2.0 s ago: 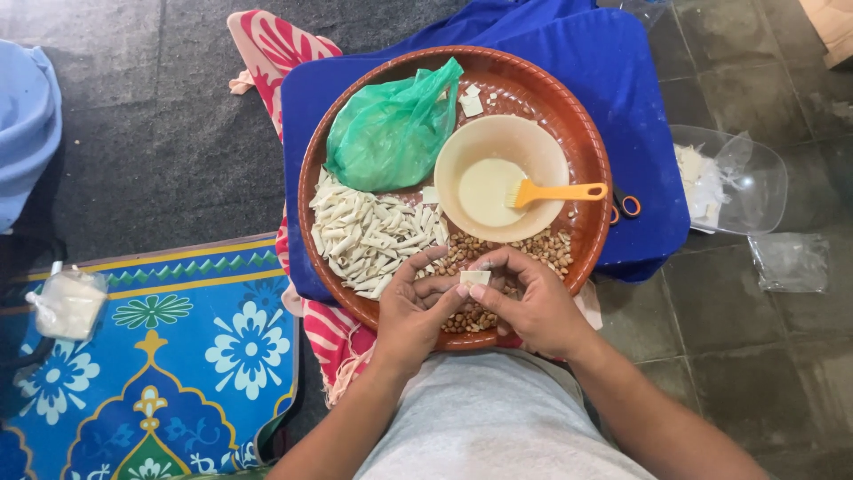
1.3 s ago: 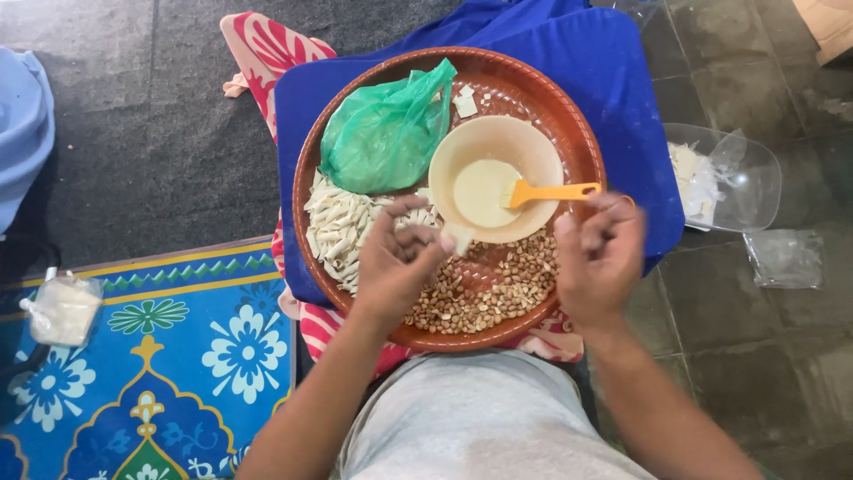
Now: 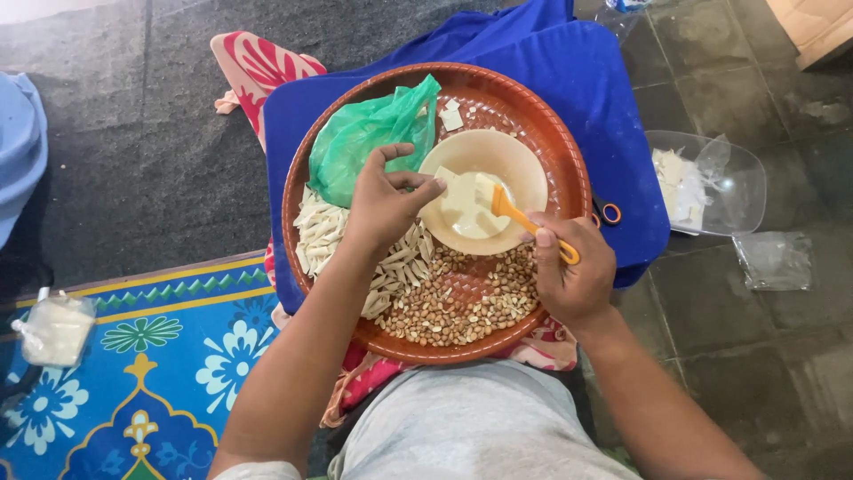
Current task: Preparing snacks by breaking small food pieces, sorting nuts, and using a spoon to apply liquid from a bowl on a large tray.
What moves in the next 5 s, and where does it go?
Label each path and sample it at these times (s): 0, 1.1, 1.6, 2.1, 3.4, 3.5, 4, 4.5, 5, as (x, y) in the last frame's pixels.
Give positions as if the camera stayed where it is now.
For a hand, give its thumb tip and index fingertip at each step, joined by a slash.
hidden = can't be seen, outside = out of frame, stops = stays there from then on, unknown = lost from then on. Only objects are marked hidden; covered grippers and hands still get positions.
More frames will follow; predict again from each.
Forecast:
orange-handled pastry brush: (520, 217) (515, 215) (522, 216) (517, 225) (530, 202) stops
small white dough square: (446, 179) (466, 188) (473, 197) (468, 193) (461, 210) (463, 217) (474, 236) (470, 238) (480, 245)
left hand: (440, 186)/(411, 152) (462, 195)/(435, 154) (462, 204)/(440, 152) (456, 197)/(438, 147) (464, 219)/(438, 187) (465, 224)/(443, 199) (467, 236)/(446, 225) (462, 241)/(449, 228) (475, 250)/(452, 229)
right hand: (540, 231)/(525, 216) (537, 231)/(523, 217) (547, 233)/(532, 221) (546, 241)/(530, 230) (544, 208)/(583, 170) (556, 213)/(603, 173) (481, 251)/(481, 234) (478, 245)/(482, 233) (486, 248)/(491, 241)

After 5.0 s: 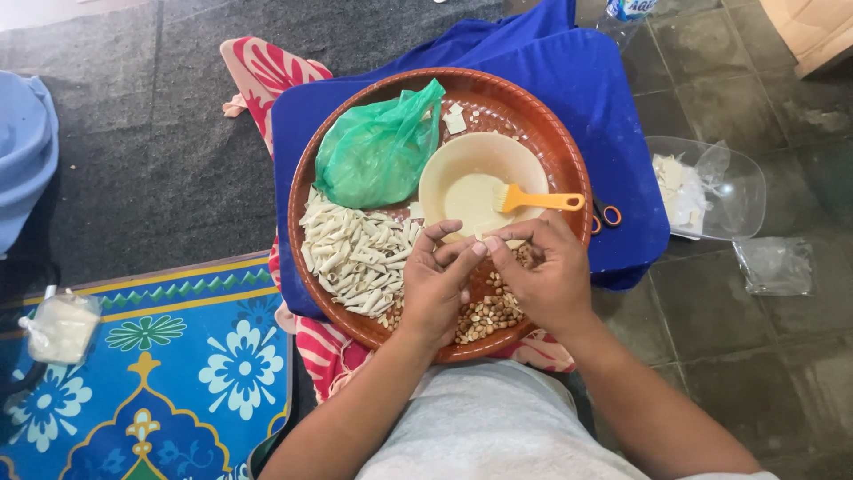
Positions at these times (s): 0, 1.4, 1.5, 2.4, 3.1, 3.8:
small white dough square: (484, 241) (488, 217) (487, 216) (486, 234) (479, 231) (475, 247)
left hand: (479, 246)/(456, 227) (481, 226)/(444, 191) (484, 227)/(444, 191) (491, 241)/(447, 203) (479, 233)/(444, 202) (479, 248)/(458, 222)
right hand: (490, 244)/(494, 237) (489, 229)/(494, 221) (489, 231)/(494, 224) (509, 259)/(489, 233) (507, 256)/(489, 221) (495, 266)/(481, 242)

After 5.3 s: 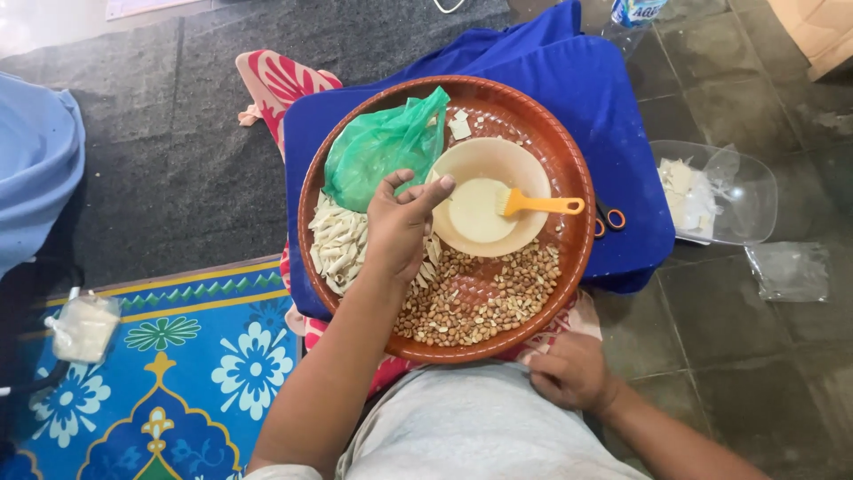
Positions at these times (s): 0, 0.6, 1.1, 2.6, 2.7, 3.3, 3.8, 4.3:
small white dough square: (435, 180) (417, 213) hidden hidden hidden hidden hidden hidden
green plastic bag: (381, 149) (381, 149) (381, 149) (381, 149) (381, 149) (398, 159) stops
left hand: (440, 184)/(413, 173) (414, 214)/(397, 199) (387, 264)/(375, 237) (325, 214)/(315, 193) (340, 180)/(356, 168) (394, 118)/(389, 109) (371, 156)/(372, 155) (390, 152)/(383, 155)
right hand: (531, 366)/(528, 360) (516, 344)/(520, 346) (519, 342)/(519, 339) (520, 345)/(521, 342) (521, 346)/(521, 342) (525, 347)/(520, 333) stops

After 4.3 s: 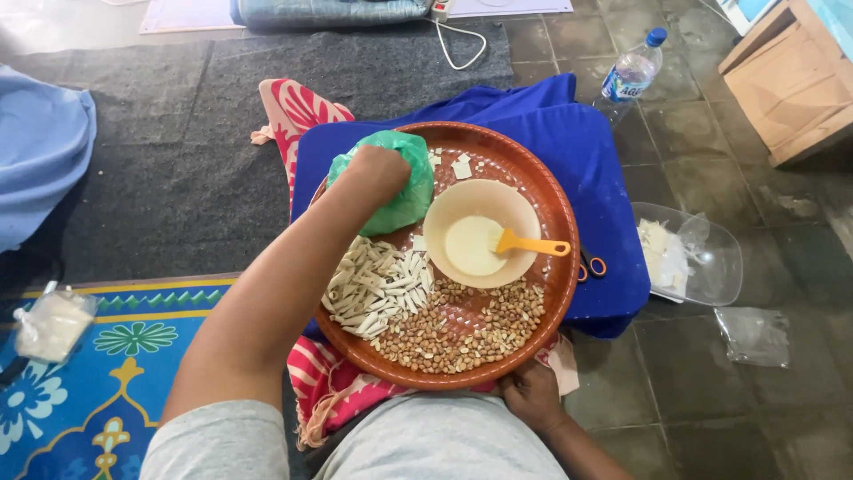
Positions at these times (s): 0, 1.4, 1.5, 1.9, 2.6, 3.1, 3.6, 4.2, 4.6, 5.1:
green plastic bag: (400, 187) (394, 185) (389, 187) (359, 189) (359, 189) (359, 189) (380, 182) stops
small white dough scrap: hidden hidden (395, 135) (400, 149) (409, 256) (436, 167) (433, 160) stops
left hand: (396, 178)/(389, 180) (393, 157)/(396, 136) (397, 139)/(394, 127) (387, 149)/(380, 134) (395, 284)/(394, 278) (427, 179)/(429, 164) (370, 171)/(377, 162) (377, 164)/(386, 157) (382, 191)/(415, 145) (363, 203)/(367, 194)

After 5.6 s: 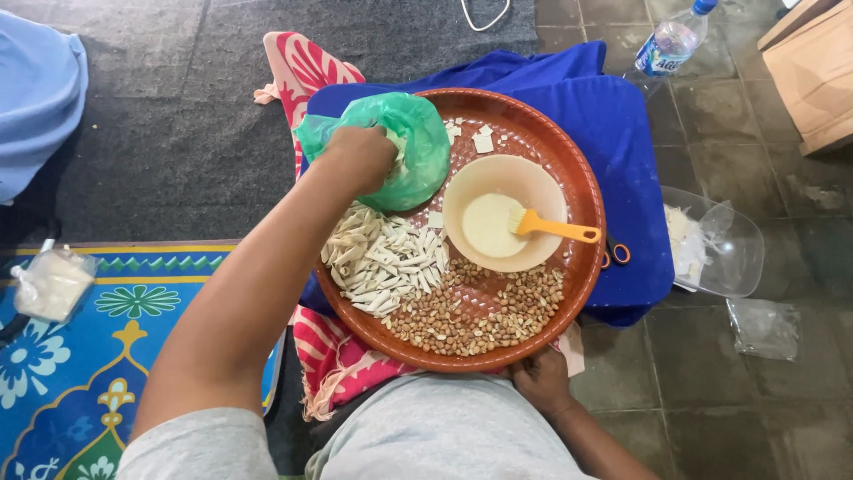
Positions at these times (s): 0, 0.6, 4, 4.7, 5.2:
small white dough square: hidden hidden (410, 323) (417, 298) (417, 296)
left hand: (376, 167)/(379, 165) (376, 161)/(383, 156) (410, 330)/(420, 314) (424, 305)/(410, 277) (415, 298)/(419, 288)
right hand: (514, 358)/(515, 349) (516, 362)/(516, 350) (715, 436)/(712, 440) (475, 341)/(469, 319) (466, 341)/(474, 331)

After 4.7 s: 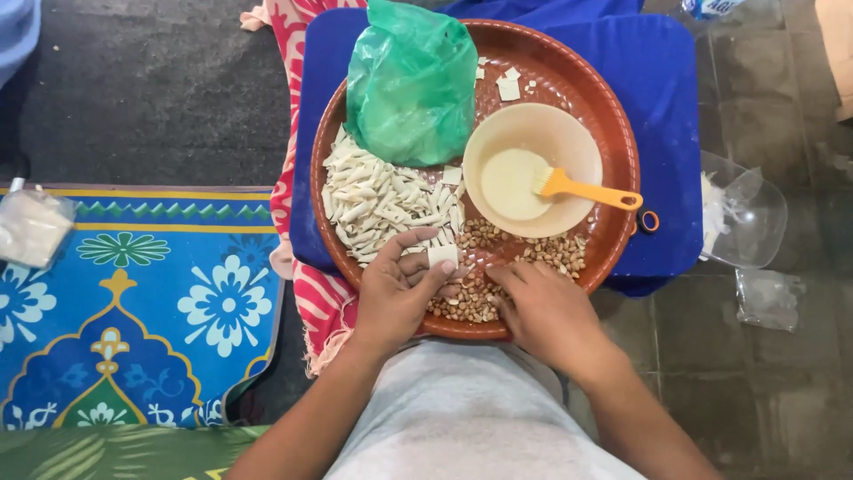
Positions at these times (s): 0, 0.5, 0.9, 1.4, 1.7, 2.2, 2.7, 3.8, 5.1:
orange-handled pastry brush: (581, 189) (581, 189) (581, 189) (581, 189) (581, 189) (581, 189) (599, 187) (653, 198) (619, 197)
small white dough square: (443, 256) (441, 254) (458, 253) (470, 261) (470, 260) (467, 232) (512, 165) (521, 161) (506, 161)
left hand: (451, 264)/(435, 233) (440, 256)/(443, 245) (448, 262)/(452, 245) (462, 268)/(463, 252) (464, 265)/(463, 249) (467, 242)/(452, 220) (514, 173)/(499, 156) (514, 163)/(478, 156) (497, 166)/(463, 163)
right hand: (499, 304)/(493, 279) (489, 303)/(497, 293) (488, 273)/(484, 262) (482, 266)/(477, 259) (489, 265)/(482, 257) (603, 238)/(680, 218) (590, 194)/(587, 179) (640, 226)/(638, 208) (609, 228)/(608, 210)

